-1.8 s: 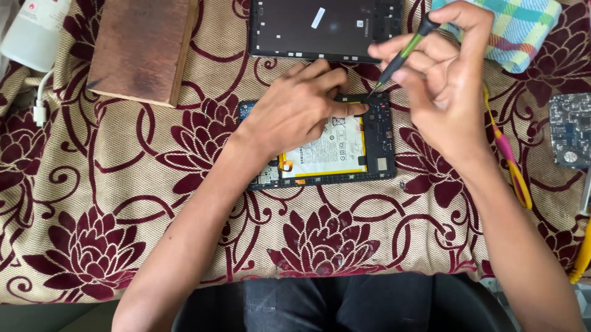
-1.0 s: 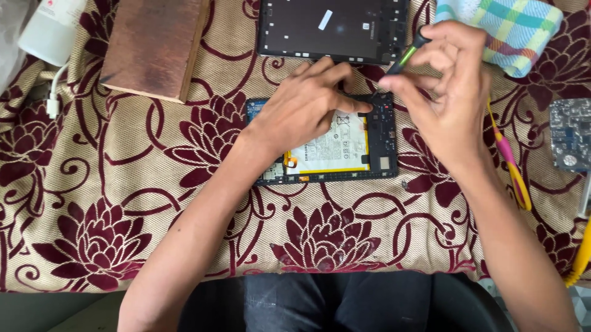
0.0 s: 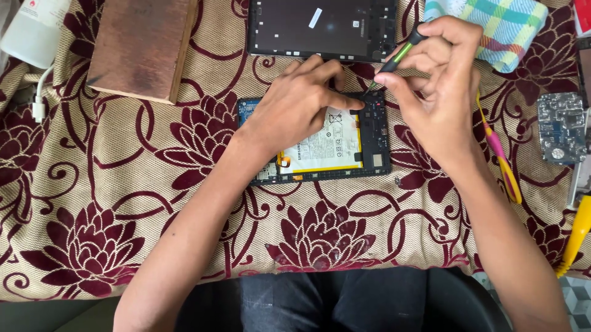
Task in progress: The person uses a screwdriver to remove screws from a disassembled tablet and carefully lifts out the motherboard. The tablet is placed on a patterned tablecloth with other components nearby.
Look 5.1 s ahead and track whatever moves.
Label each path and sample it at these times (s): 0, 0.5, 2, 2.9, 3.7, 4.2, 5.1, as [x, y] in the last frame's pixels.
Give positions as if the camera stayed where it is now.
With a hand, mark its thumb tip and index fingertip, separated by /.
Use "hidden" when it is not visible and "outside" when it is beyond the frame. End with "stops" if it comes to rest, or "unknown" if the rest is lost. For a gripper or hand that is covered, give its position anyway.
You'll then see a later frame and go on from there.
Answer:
green and black screwdriver: [397, 58] [399, 57] [449, 42] [471, 45] [486, 42] [428, 63] [420, 86]
left hand: [322, 108]/[360, 107] [322, 108]/[361, 105] [322, 105]/[360, 105] [419, 97]/[416, 93] [402, 79]/[422, 76] [350, 90]/[355, 83] [362, 98]/[357, 89]
right hand: [383, 71]/[428, 33] [386, 67]/[434, 35] [436, 57]/[496, 19] [477, 59]/[558, 2] [496, 54]/[527, 31] [423, 72]/[480, 36] [410, 90]/[455, 60]

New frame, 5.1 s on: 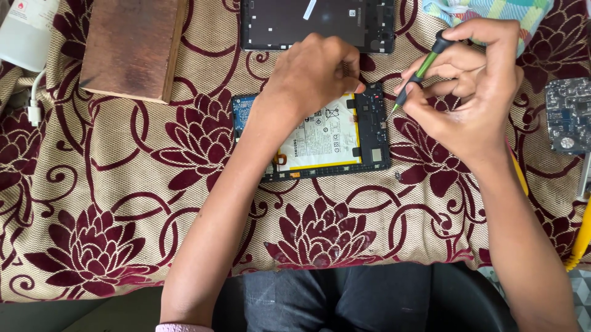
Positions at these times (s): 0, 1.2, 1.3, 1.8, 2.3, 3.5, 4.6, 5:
green and black screwdriver: [420, 73] [412, 90] [409, 91] [418, 80] [417, 81] [410, 87] [447, 65] [507, 36]
left hand: [360, 87]/[354, 77] [359, 84]/[354, 76] [361, 86]/[354, 77] [375, 116]/[353, 75] [376, 117]/[354, 78] [374, 118]/[353, 77] [379, 137]/[387, 90] [391, 97]/[385, 96]
right hand: [410, 77]/[457, 44] [412, 95]/[445, 63] [393, 112]/[434, 70] [412, 87]/[453, 50] [418, 90]/[453, 54] [394, 113]/[444, 64] [428, 87]/[498, 48] [484, 50]/[507, 42]

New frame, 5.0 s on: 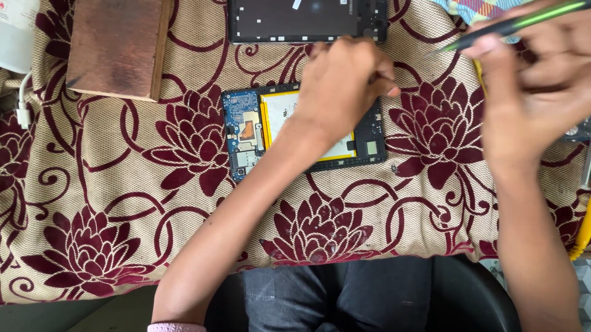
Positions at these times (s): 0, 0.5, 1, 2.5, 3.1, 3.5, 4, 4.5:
green and black screwdriver: [513, 25] [539, 15] [497, 19] [400, 119] [390, 126] [389, 127] [382, 137] [384, 139]
left hand: [391, 91]/[385, 90] [398, 83]/[441, 50] [380, 83]/[417, 48] [353, 136]/[373, 72] [352, 137]/[369, 73] [352, 137]/[369, 73] [350, 137]/[369, 73] [357, 149]/[367, 64]
right hand: [488, 40]/[513, 31] [543, 27]/[533, 17] [499, 44]/[574, 12] [396, 132]/[433, 92] [389, 141]/[422, 101] [387, 143]/[421, 103] [377, 154]/[407, 118] [392, 145]/[418, 117]

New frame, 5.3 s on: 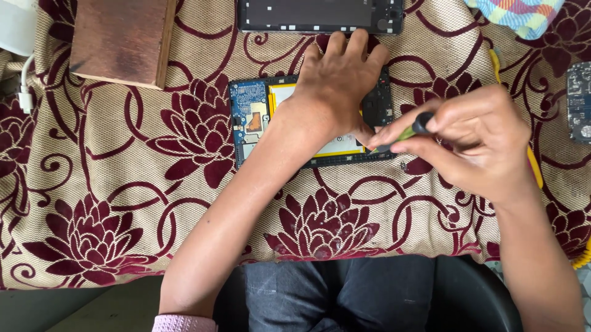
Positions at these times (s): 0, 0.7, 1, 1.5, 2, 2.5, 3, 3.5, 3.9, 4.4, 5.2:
green and black screwdriver: [402, 136] [390, 135] [395, 132] [395, 131] [432, 113] [489, 64] [565, 32] [542, 50] [432, 109] [425, 117] [417, 135]
left hand: [366, 146]/[381, 53] [365, 147]/[383, 50] [366, 151]/[383, 51] [364, 148]/[384, 48] [357, 152]/[393, 69] [404, 127]/[401, 115] [417, 80]/[468, 51] [388, 56]/[435, 24] [377, 130]/[405, 56] [379, 133]/[402, 59] [378, 134]/[402, 60]
right hand: [410, 137]/[439, 117] [378, 145]/[415, 116] [388, 149]/[427, 110] [396, 145]/[421, 109] [422, 128]/[486, 86] [473, 86]/[578, 25] [558, 58]/[568, 34] [530, 56]/[541, 42] [421, 113]/[476, 79] [417, 124]/[467, 85] [423, 141]/[445, 111]

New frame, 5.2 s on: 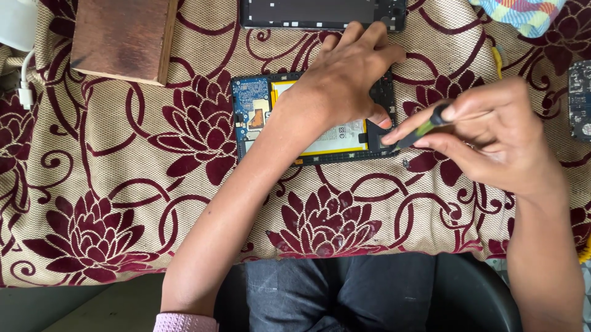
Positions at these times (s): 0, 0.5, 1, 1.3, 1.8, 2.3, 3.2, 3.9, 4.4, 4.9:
green and black screwdriver: [420, 131] [421, 122] [419, 126] [426, 121] [395, 114] [429, 107] [427, 129] [430, 133] [462, 105] [457, 116]
left hand: [380, 131]/[404, 57] [377, 131]/[402, 59] [360, 74]/[372, 58] [369, 113]/[380, 64] [365, 166]/[393, 95] [365, 160]/[400, 86] [370, 165]/[402, 87] [363, 159]/[409, 85] [377, 168]/[416, 94] [374, 155]/[414, 111]
right hand: [426, 137]/[449, 107] [422, 146]/[461, 100] [425, 128]/[452, 95] [423, 124]/[460, 87] [392, 150]/[418, 93] [418, 124]/[467, 69] [413, 150]/[461, 101] [415, 146]/[470, 109] [457, 113]/[509, 85] [456, 118]/[513, 77]

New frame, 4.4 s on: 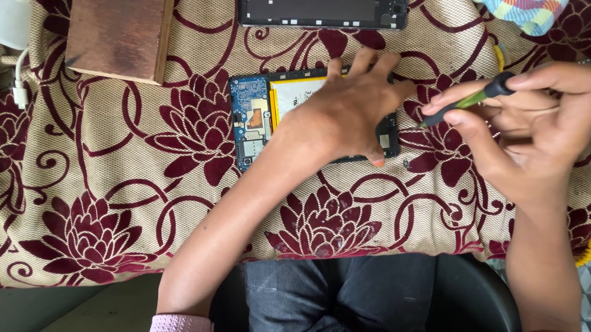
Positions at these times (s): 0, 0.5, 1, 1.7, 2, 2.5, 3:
green and black screwdriver: [464, 103] [459, 115] [460, 116] [501, 101] [530, 78] [566, 66] [561, 61]
black plastic board cover: [388, 125] [388, 125] [399, 116] [449, 79] [494, 46] [496, 91] [507, 76]
left hand: [377, 167]/[418, 92] [374, 153]/[416, 109] [374, 130]/[406, 121] [404, 102]/[431, 85] [432, 65]/[464, 26] [468, 66]/[472, 56] [461, 49]/[455, 20]
right hand: [459, 111]/[512, 83] [458, 117]/[516, 75] [454, 119]/[516, 81] [481, 100]/[495, 90] [517, 76]/[522, 71] outside/[587, 56] outside/[564, 83]

